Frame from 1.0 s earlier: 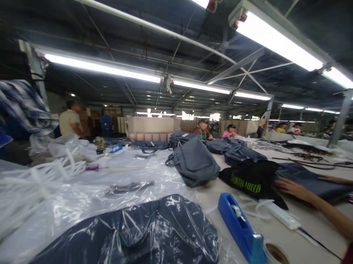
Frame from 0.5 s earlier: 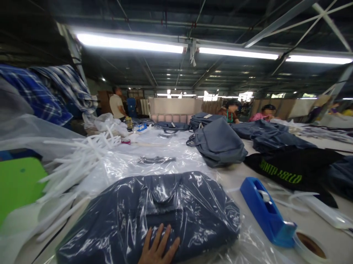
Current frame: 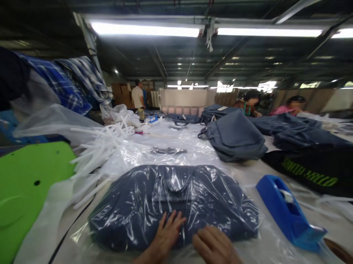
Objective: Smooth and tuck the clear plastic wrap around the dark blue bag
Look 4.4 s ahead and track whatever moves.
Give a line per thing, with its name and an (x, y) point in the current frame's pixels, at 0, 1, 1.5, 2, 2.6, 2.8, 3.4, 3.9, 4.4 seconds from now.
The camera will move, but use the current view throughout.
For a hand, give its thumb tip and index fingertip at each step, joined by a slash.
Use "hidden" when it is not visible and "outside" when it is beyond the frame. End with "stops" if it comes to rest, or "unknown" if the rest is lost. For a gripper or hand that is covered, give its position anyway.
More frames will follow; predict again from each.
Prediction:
clear plastic wrap around dark blue bag: (172, 205) (167, 208) (167, 206) (169, 202) (171, 202) (171, 202) (167, 200) (169, 199) (168, 197)
left hand: (177, 231)/(184, 222) (184, 227)/(191, 216) (186, 225)/(192, 213) (183, 224)/(193, 209) (190, 217)/(190, 208) (190, 218)/(191, 208) (190, 218)/(190, 209) (190, 219)/(190, 208) (182, 221)/(189, 214)

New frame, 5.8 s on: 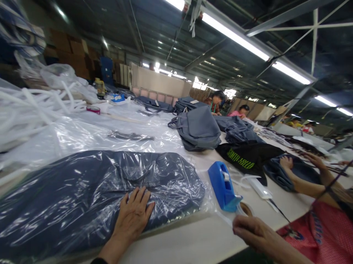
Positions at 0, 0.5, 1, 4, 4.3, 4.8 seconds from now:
piece of clear tape: (239, 210) (212, 201) (187, 175) hidden hidden hidden
left hand: (150, 201)/(150, 192) (151, 201)/(150, 193) (151, 202)/(151, 193) (6, 258)/(15, 231) (9, 238)/outside (25, 231)/(12, 232)
right hand: (231, 228)/(237, 237) (214, 213)/(218, 217) (191, 180)/(192, 183) unknown

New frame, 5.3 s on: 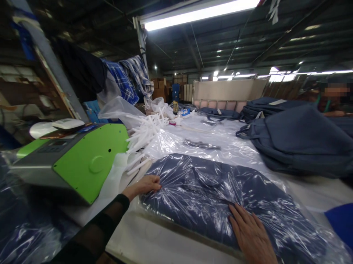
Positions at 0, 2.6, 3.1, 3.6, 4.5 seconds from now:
clear plastic wrap around dark blue bag: (208, 199) hidden (203, 196) (201, 191) (190, 184)
piece of clear tape: hidden outside outside (246, 231) (166, 183)
right hand: (239, 224)/(230, 215) outside outside unknown

